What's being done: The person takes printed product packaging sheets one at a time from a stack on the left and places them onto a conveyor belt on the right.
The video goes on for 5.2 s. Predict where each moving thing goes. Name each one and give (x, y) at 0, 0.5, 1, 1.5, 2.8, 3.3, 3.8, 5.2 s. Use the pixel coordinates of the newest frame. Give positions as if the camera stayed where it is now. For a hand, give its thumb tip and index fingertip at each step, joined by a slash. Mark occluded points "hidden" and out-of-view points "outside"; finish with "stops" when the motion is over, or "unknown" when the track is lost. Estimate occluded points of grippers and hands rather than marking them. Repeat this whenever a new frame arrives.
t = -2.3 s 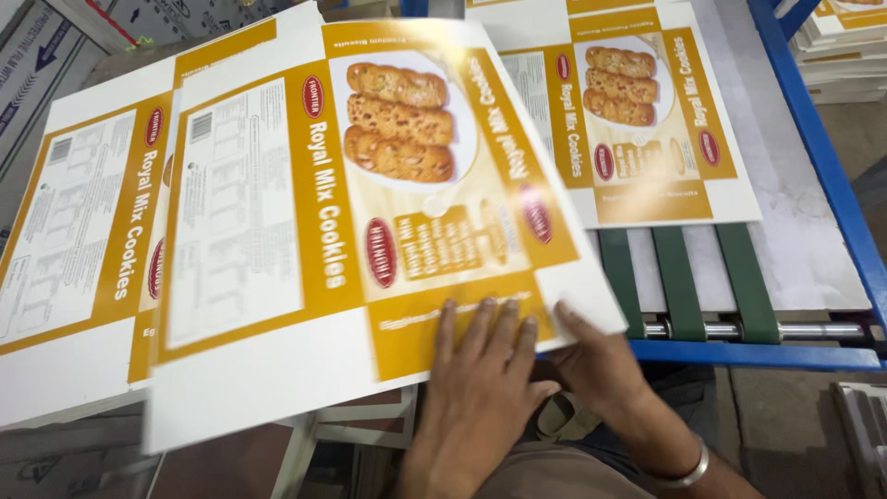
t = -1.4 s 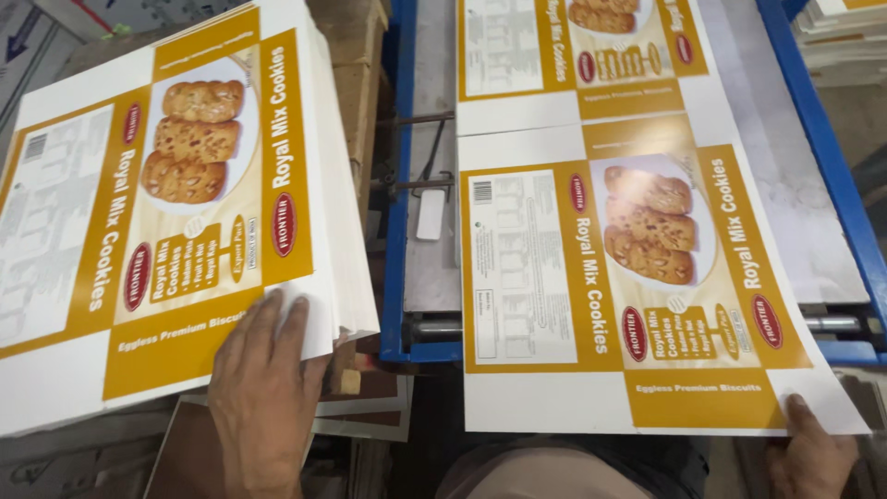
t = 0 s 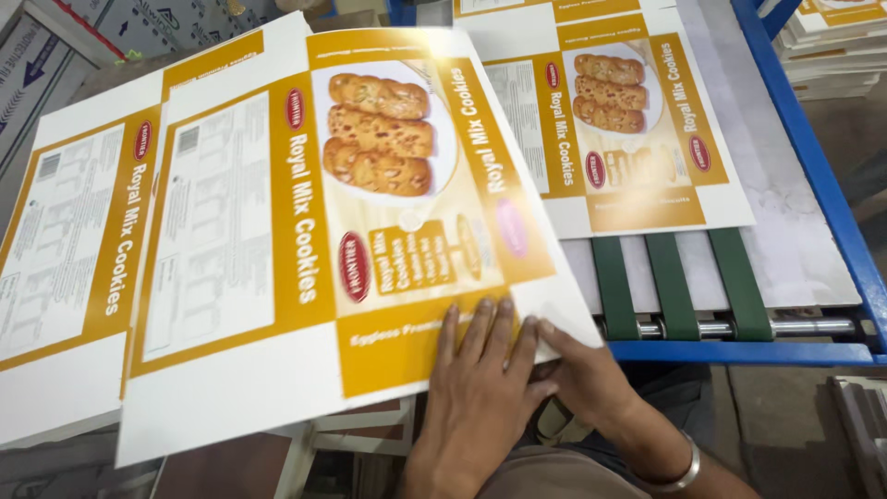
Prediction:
printed cookie box sheet: (340, 236) (609, 204) (626, 280) (615, 213) (583, 42) (583, 42) (583, 42) hidden
printed cookie box sheet: (104, 236) (104, 236) (104, 236) (188, 206) (567, 205) (625, 275) (616, 217) (574, 39)
printed cookie box sheet: hidden hidden hidden hidden (177, 223) (177, 223) (178, 222) (626, 204)
left hand: (536, 377)/(518, 317) (328, 352)/(308, 311) (321, 356)/(303, 311) (318, 361)/(304, 316) (314, 360)/(292, 308) (312, 360)/(303, 319) (315, 358)/(305, 320) (328, 348)/(312, 308)
right hand: (550, 327)/(531, 296) (765, 287)/(788, 265) (803, 413)/(811, 398) (746, 313)/(746, 301) (730, 288)/(741, 275) (795, 407)/(805, 386) (773, 317)/(783, 304) (784, 294)/(808, 273)

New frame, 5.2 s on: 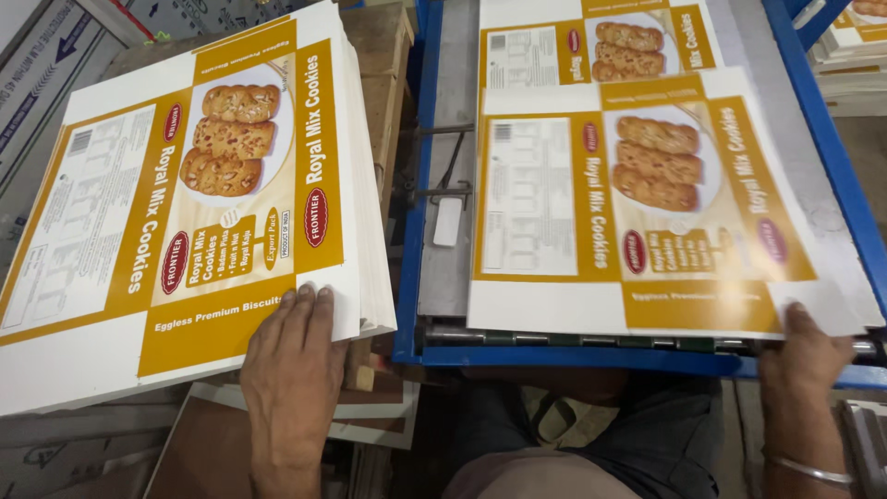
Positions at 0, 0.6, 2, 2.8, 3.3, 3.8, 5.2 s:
printed cookie box sheet: (640, 205) (641, 260) (574, 19) (574, 19) (574, 19) (574, 19) hidden
printed cookie box sheet: (187, 201) (187, 201) (401, 226) (623, 266) (615, 210) (571, 27) (571, 27)
printed cookie box sheet: hidden hidden (183, 200) (183, 200) (183, 200) (164, 194) (629, 273)
left hand: (336, 336)/(323, 295) (326, 329)/(318, 292) (506, 381)/(467, 312) (323, 324)/(308, 296) (323, 338)/(307, 300) (226, 317)/(220, 269) (338, 327)/(311, 287)
right hand: (794, 303)/(819, 283) (805, 401)/(823, 384) (621, 301)/(617, 277) (795, 410)/(812, 393) (762, 319)/(776, 305) (645, 327)/(628, 315) (798, 412)/(818, 396)

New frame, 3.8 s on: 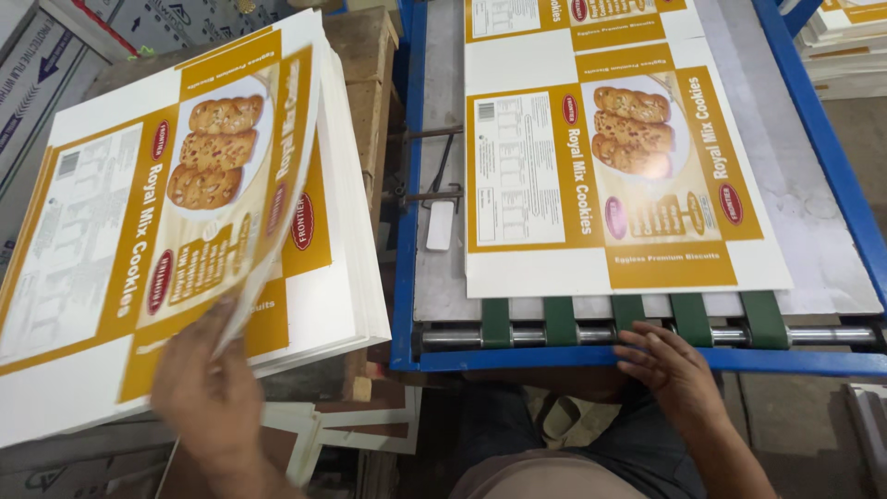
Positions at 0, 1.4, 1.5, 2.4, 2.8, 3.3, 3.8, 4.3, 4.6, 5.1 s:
printed cookie box sheet: (166, 222) (634, 283) (630, 271) (540, 48) stops
printed cookie box sheet: (312, 256) (312, 256) (312, 256) (170, 220) (337, 235) (584, 218) (623, 275) (611, 211) (594, 152) (594, 152)
printed cookie box sheet: hidden hidden hidden (183, 222) (183, 222) (183, 222) (183, 222) (183, 222) (169, 221) (377, 229)
left hand: (230, 340)/(224, 293) (343, 345)/(314, 307) (342, 345)/(316, 309) (234, 313)/(234, 277) (542, 382)/(527, 321) (347, 343)/(321, 293) (334, 344)/(321, 303) (346, 351)/(326, 305) (243, 330)/(232, 292) (544, 392)/(519, 321)
right hand: (654, 335)/(636, 322) (814, 417)/(834, 399) (810, 407)/(825, 386) (681, 333)/(663, 323) (567, 321)/(549, 303) (756, 297)/(781, 284) (817, 413)/(833, 392) (743, 321)/(748, 311) (683, 331)/(666, 323) (577, 314)/(568, 290)

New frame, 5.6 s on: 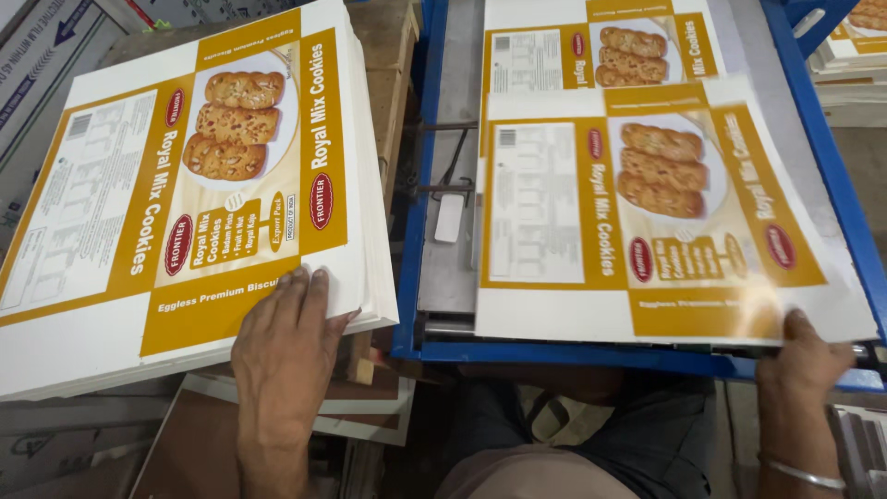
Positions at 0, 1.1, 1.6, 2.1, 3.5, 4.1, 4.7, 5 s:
printed cookie box sheet: (644, 215) (642, 205) (641, 117) (641, 117) (641, 117) (641, 117) hidden hidden
printed cookie box sheet: (191, 191) (191, 191) (250, 211) (520, 202) (631, 196) (603, 34) stops
printed cookie box sheet: hidden hidden (192, 183) (192, 183) (192, 183) (331, 202) (640, 199) (651, 250)
left hand: (341, 317)/(318, 275) (343, 332)/(321, 283) (398, 325)/(395, 278) (419, 347)/(372, 286) (341, 332)/(328, 283) (506, 332)/(500, 290) (354, 319)/(334, 268) (346, 310)/(330, 269)
right hand: (793, 312)/(822, 294) (720, 336)/(705, 331) (605, 327)/(580, 307) (712, 287)/(720, 268) (704, 329)/(693, 323) (559, 332)/(535, 297) (790, 308)/(815, 289) (808, 380)/(822, 366)

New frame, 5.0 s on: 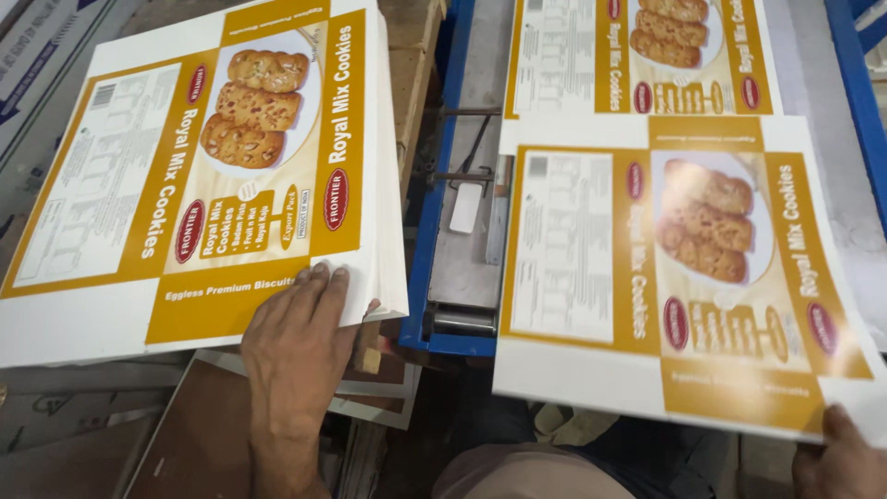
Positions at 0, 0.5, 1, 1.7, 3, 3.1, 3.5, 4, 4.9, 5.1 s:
printed cookie box sheet: (672, 263) (661, 241) outside outside outside outside outside outside hidden hidden
printed cookie box sheet: (208, 177) (208, 177) (208, 177) (456, 216) (679, 217) (676, 203) outside stops
printed cookie box sheet: hidden hidden hidden (199, 167) (199, 167) (223, 160) (205, 169) (419, 206) (658, 273) (654, 265)
left hand: (354, 314)/(340, 272) (359, 314)/(340, 280) (309, 332)/(307, 275) (490, 368)/(464, 304) (344, 322)/(337, 277) (349, 323)/(338, 276) (240, 296)/(240, 251) (550, 390)/(529, 316) (345, 320)/(335, 280) (340, 324)/(334, 286)
right hand: (826, 402)/(842, 387) (805, 384)/(825, 363) (687, 353)/(669, 341) (662, 301)/(660, 276) (796, 349)/(811, 331) (773, 336)/(777, 320) (675, 340)/(657, 327) (616, 311)/(609, 284) (812, 430)/(830, 415) (812, 417)/(828, 397)

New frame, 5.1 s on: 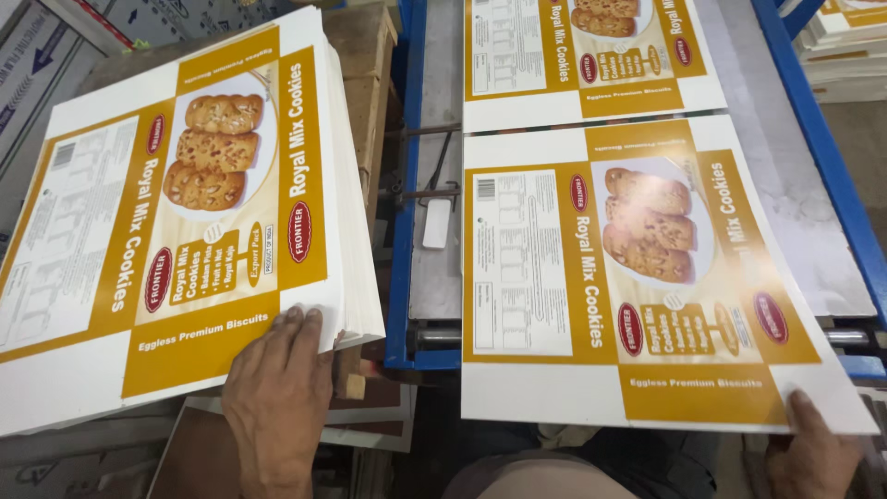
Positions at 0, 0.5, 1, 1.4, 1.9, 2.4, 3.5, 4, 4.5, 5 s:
printed cookie box sheet: (626, 266) (619, 198) (597, 126) (597, 126) (597, 126) (597, 126) (597, 126) (597, 126) hidden hidden
printed cookie box sheet: (173, 219) (173, 219) (311, 233) (516, 223) (642, 263) (631, 246) (563, 23) stops
printed cookie box sheet: hidden hidden (167, 214) (167, 214) (167, 214) (181, 211) (217, 233) (538, 197) (631, 256) (620, 215)
left hand: (322, 353)/(312, 316) (326, 359)/(317, 316) (505, 350)/(500, 304) (387, 356)/(346, 307) (324, 336)/(315, 299) (325, 344)/(314, 305) (385, 339)/(373, 290) (375, 343)/(324, 287) (328, 334)/(303, 294) (331, 336)/(301, 300)
right hand: (797, 400)/(810, 379) (705, 327)/(693, 325) (571, 347)/(544, 321) (707, 284)/(714, 260) (803, 397)/(824, 373) (797, 367)/(816, 346) (591, 330)/(561, 304) (727, 283)/(738, 267) (801, 391)/(818, 366) (773, 327)/(783, 321)

